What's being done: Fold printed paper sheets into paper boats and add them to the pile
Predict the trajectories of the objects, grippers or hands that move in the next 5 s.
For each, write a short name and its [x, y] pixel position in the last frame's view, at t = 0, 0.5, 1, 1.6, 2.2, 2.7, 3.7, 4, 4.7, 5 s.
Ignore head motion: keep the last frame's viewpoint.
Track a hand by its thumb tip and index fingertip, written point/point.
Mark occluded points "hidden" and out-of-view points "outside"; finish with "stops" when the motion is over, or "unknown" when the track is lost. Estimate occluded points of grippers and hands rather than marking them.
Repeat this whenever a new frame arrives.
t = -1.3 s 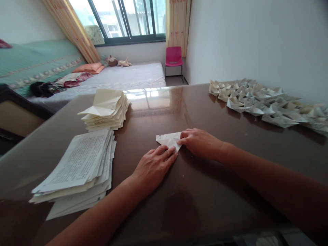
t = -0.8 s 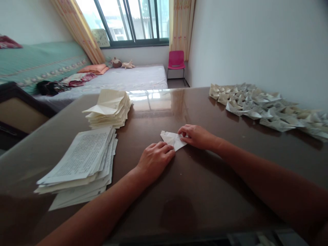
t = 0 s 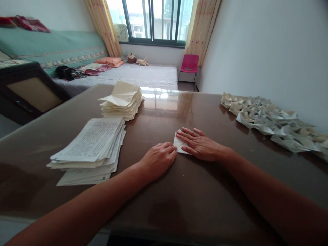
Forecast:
folded white paper sheet: [181, 142] [186, 144] [182, 154] [177, 145] [176, 146] [176, 145] [176, 145] [178, 145] [178, 145] [175, 145]
left hand: [176, 157]/[175, 157] [177, 154]/[180, 151] [174, 150]/[176, 148] [174, 155]/[173, 152] [172, 153]/[174, 150] [172, 152]/[177, 147] [171, 153]/[179, 146] [170, 153]/[177, 147] [170, 153]/[177, 147] [173, 151]/[175, 148]
right hand: [183, 150]/[176, 136] [183, 134]/[174, 127] [187, 143]/[187, 143] [185, 153]/[179, 144] [184, 152]/[178, 145] [183, 147]/[179, 147] [182, 147]/[178, 147] [191, 136]/[178, 133] [195, 146]/[186, 149] [180, 151]/[176, 146]

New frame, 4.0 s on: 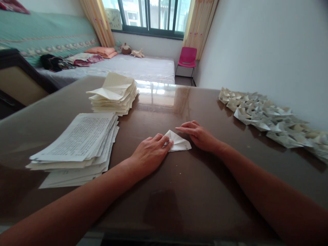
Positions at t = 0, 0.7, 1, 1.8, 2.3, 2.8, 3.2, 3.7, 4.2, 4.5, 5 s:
left hand: [166, 150]/[173, 145] [166, 150]/[174, 144] [169, 148]/[172, 145] [165, 141]/[162, 144] [163, 139]/[155, 143] [168, 146]/[178, 141] [166, 149]/[177, 143] [158, 149]/[167, 145] [157, 148]/[164, 146] [161, 149]/[164, 146] [164, 149]/[163, 146]
right hand: [188, 133]/[175, 130] [192, 143]/[183, 146] [176, 148]/[172, 143] [184, 139]/[181, 139] [184, 140]/[185, 138] [183, 139]/[185, 137] [181, 148]/[177, 144] [191, 149]/[189, 152] [181, 151]/[178, 149] [192, 137]/[192, 139] [186, 139]/[186, 138]

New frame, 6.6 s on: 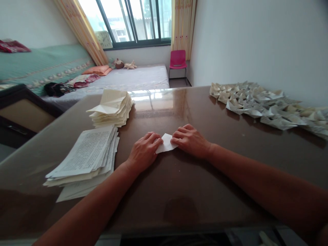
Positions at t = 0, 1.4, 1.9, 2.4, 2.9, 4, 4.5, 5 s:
left hand: [158, 150]/[163, 145] [172, 153]/[177, 144] [171, 153]/[178, 143] [169, 151]/[173, 146] [154, 151]/[149, 147] [151, 156]/[153, 158] [153, 156]/[155, 157] [152, 158]/[154, 159]
right hand: [175, 143]/[174, 143] [179, 145]/[177, 142] [185, 142]/[178, 145] [186, 149]/[186, 152] [175, 145]/[172, 146] [176, 149]/[173, 148] [181, 156]/[174, 150] [180, 155]/[179, 155]

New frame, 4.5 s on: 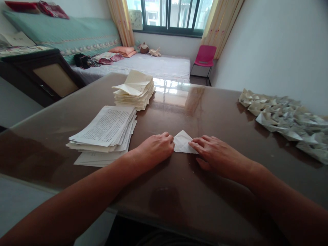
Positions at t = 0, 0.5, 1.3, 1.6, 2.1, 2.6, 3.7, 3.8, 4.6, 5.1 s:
left hand: [168, 148]/[169, 150] [168, 150]/[169, 152] [170, 146]/[169, 147] [172, 146]/[168, 149] [172, 138]/[171, 139] [172, 139]/[171, 139] [178, 150]/[184, 145] [176, 149]/[181, 146] [170, 146]/[171, 147] [172, 144]/[172, 146]
right hand: [197, 156]/[190, 148] [197, 155]/[195, 155] [196, 147]/[195, 149] [197, 145]/[194, 151] [196, 141]/[196, 143] [196, 141]/[197, 142] [202, 152]/[198, 148] [205, 153]/[201, 150] [206, 153]/[203, 153] [195, 144]/[198, 144]

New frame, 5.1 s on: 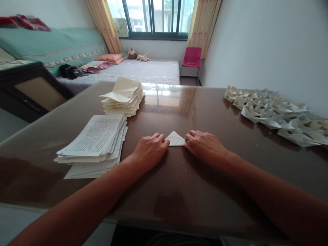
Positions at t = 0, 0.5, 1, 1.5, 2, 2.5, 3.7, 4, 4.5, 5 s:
folded white paper sheet: [175, 139] [176, 140] [176, 140] [174, 141] [177, 142] [174, 144] [174, 140] [174, 140] [177, 137] [180, 133]
left hand: [163, 146]/[163, 148] [173, 144]/[178, 136] [174, 145]/[175, 139] [170, 143]/[176, 136] [177, 147]/[181, 136] [177, 146]/[178, 139] [176, 140]/[179, 134] [177, 140]/[179, 136] [173, 142]/[177, 131] [167, 137]/[167, 129]
right hand: [186, 143]/[189, 143] [183, 143]/[183, 143] [186, 142]/[187, 144] [184, 142]/[184, 143] [184, 142]/[183, 142] [183, 143]/[183, 142] [183, 139]/[184, 145] [183, 140]/[185, 146] [186, 138]/[190, 143] [185, 133]/[187, 136]

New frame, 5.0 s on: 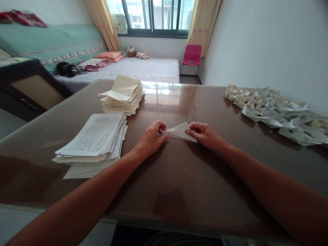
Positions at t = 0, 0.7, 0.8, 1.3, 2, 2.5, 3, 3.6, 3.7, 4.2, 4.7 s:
folded white paper sheet: [180, 132] [179, 138] [181, 140] [183, 138] [185, 144] [184, 142] [183, 138] [180, 136] [180, 137] [177, 134] [181, 138]
left hand: [168, 136]/[167, 128] [174, 137]/[174, 136] [174, 137]/[175, 138] [176, 139]/[177, 140] [177, 141]/[177, 144] [176, 139]/[173, 144] [173, 136]/[168, 144] [172, 136]/[167, 143] [172, 136]/[167, 144] [179, 135]/[174, 133] [179, 139]/[179, 133]
right hand: [186, 132]/[188, 135] [182, 139]/[181, 136] [183, 138]/[180, 135] [183, 137]/[181, 132] [181, 142]/[183, 143] [182, 137]/[179, 136] [182, 143]/[176, 133] [183, 143]/[177, 137] [184, 142]/[177, 136] [183, 139]/[179, 137] [184, 140]/[179, 137]

